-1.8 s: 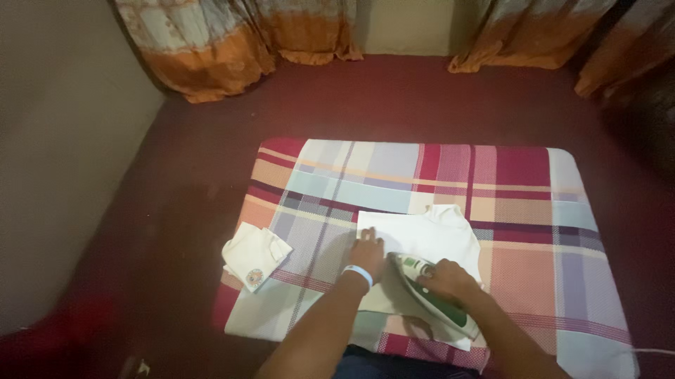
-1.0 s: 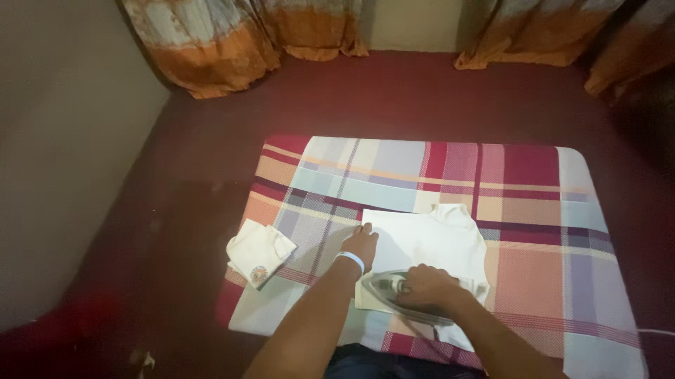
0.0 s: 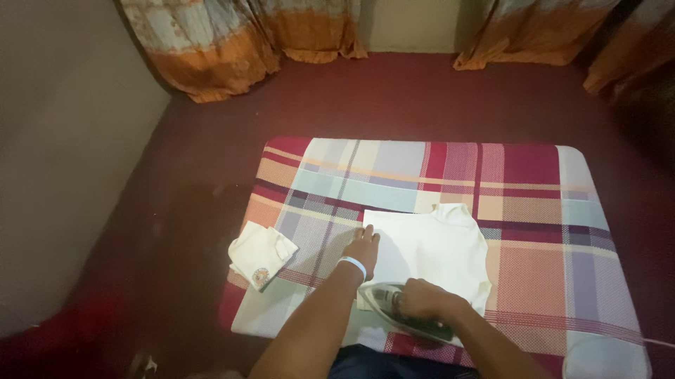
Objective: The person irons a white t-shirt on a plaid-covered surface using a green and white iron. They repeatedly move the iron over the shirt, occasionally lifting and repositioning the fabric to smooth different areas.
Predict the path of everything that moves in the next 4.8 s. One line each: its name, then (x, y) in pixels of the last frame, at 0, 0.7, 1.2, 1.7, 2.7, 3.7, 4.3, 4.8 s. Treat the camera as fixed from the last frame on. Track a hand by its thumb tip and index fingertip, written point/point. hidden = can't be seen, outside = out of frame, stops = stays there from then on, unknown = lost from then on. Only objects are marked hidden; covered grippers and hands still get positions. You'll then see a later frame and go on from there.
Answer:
green and white iron: (409, 311) (436, 282) (456, 302) (476, 320) (466, 273) (522, 289) (545, 300) (544, 302)
left hand: (365, 267)/(375, 235) (396, 286)/(395, 250) (402, 294)/(406, 252) (414, 272)/(410, 249) (411, 290)/(417, 251) (459, 291)/(463, 262) (476, 296)/(488, 280) (397, 249)/(395, 217)
right hand: (398, 302)/(411, 307) (427, 263)/(430, 278) (439, 282)/(453, 297) (455, 301)/(459, 312) (461, 252)/(462, 271) (511, 264)/(515, 282) (531, 279)/(542, 305) (470, 240)/(486, 221)

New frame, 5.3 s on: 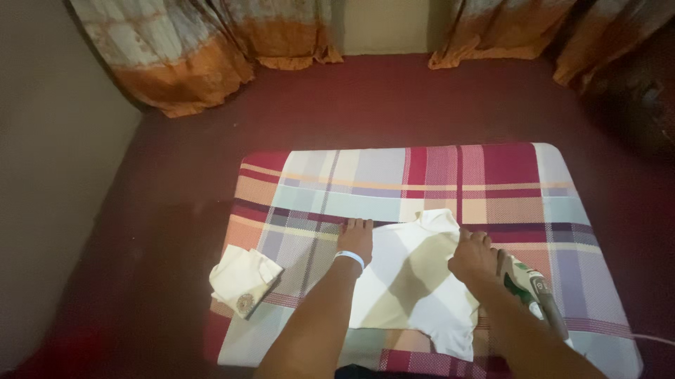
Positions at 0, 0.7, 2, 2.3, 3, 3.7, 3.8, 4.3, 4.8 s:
white t-shirt: (413, 278) (425, 275) (438, 229) (431, 210) (406, 229) (407, 243) (409, 238) (424, 174) (406, 244)
left hand: (367, 245)/(368, 218) (403, 228)/(401, 223) (383, 177)/(386, 179) (368, 158)/(370, 161) (352, 254)/(353, 256) (360, 267)/(350, 262) (358, 256)/(349, 255) (358, 174)/(358, 168) (351, 282)/(351, 280)
right hand: (456, 259)/(468, 233) (385, 254)/(406, 256) (487, 235)/(478, 232) (462, 196)/(468, 193) (456, 279)/(456, 271) (440, 299)/(447, 297) (443, 294)/(445, 281) (496, 176)/(487, 165) (459, 294)/(460, 292)

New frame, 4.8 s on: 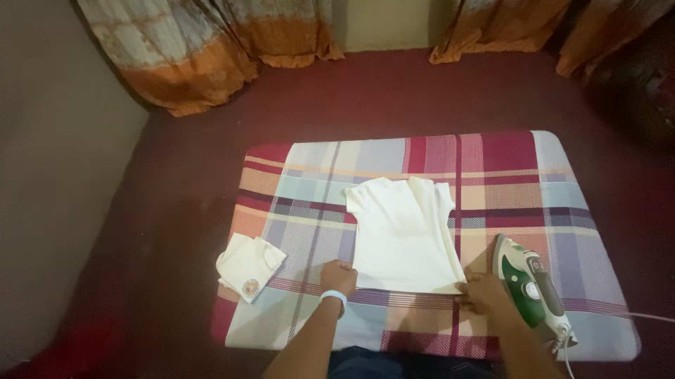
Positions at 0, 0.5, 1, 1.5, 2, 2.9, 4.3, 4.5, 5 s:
green and white iron: (530, 290) (530, 290) (560, 284) (566, 278) (505, 267) (405, 267) (421, 265) (430, 256) (417, 272)
white t-shirt: (405, 236) (403, 250) stops
left hand: (351, 273)/(351, 271) (362, 282)/(351, 267) (448, 276)/(439, 254) (512, 288)/(512, 255) (428, 264)/(424, 248) (365, 247)/(349, 244) (382, 261)/(384, 248) (380, 273)/(382, 250) (376, 250)/(367, 237)
right hand: (458, 285)/(459, 282) (470, 293)/(476, 292) (534, 258)/(544, 244) (532, 274)/(552, 265) (484, 259)/(497, 242) (390, 257)/(405, 237) (414, 247)/(432, 234) (426, 236)/(446, 227) (413, 265)/(420, 243)

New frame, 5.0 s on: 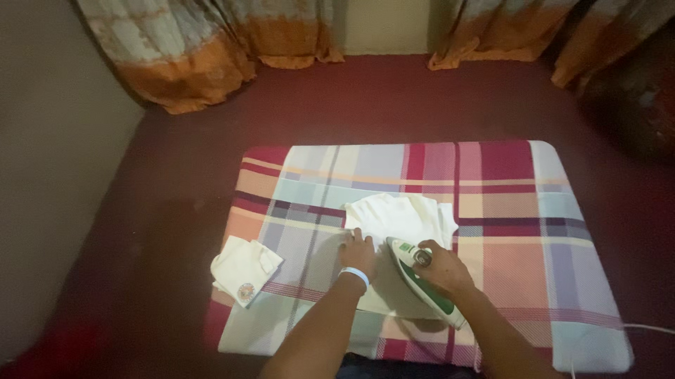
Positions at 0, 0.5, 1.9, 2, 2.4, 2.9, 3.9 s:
green and white iron: (424, 280) (398, 252) (437, 246) (443, 244) (441, 259) (412, 262) (398, 285)
left hand: (377, 254)/(367, 241) (365, 268)/(362, 235) (367, 266)/(367, 237) (366, 270)/(365, 239) (363, 266)/(361, 237) (355, 260)/(351, 251) (358, 275)/(349, 267)
right hand: (414, 270)/(422, 248) (388, 236)/(389, 222) (433, 219)/(447, 221) (438, 217)/(452, 220) (434, 238)/(445, 231) (404, 248)/(408, 229) (386, 279)/(387, 256)

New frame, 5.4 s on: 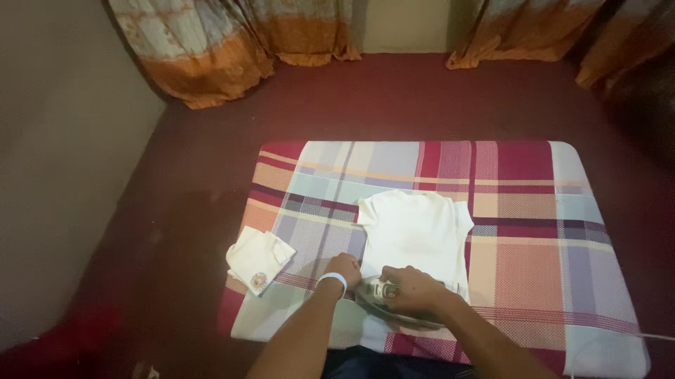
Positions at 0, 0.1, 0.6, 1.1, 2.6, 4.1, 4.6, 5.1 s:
green and white iron: (402, 301) (402, 302) (424, 297) (422, 296) (448, 287) (415, 256) (422, 252) (405, 242)
left hand: (356, 270)/(357, 272) (355, 270)/(356, 270) (377, 273)/(372, 249) (386, 275)/(390, 256) (397, 280)/(395, 250) (379, 271)/(373, 228) (371, 254)/(363, 225) (368, 265)/(360, 226)
right hand: (386, 305)/(385, 285) (386, 309)/(386, 290) (411, 285)/(416, 264) (410, 275)/(422, 258) (442, 263)/(453, 250) (403, 243)/(406, 224) (409, 234)/(416, 215) (390, 230)/(393, 211)

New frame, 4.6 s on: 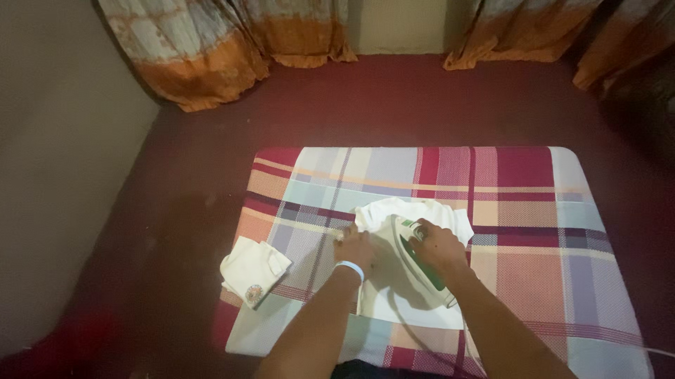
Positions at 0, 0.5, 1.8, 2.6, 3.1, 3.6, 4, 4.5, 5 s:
green and white iron: (424, 259) (407, 249) (431, 246) (454, 255) (461, 268) (412, 284) (406, 297) (420, 321) (432, 285)
left hand: (372, 260)/(364, 231) (369, 271)/(361, 231) (390, 278)/(386, 246) (383, 272)/(386, 239) (381, 271)/(384, 242) (365, 251)/(368, 240) (361, 251)/(370, 242) (372, 271)/(375, 242) (373, 277)/(374, 254)
right hand: (410, 241)/(417, 221) (391, 236)/(394, 216) (421, 225)/(432, 208) (450, 230)/(462, 233) (448, 246)/(458, 231) (399, 281)/(399, 254) (386, 296)/(384, 281) (404, 317)/(403, 291) (421, 266)/(430, 245)

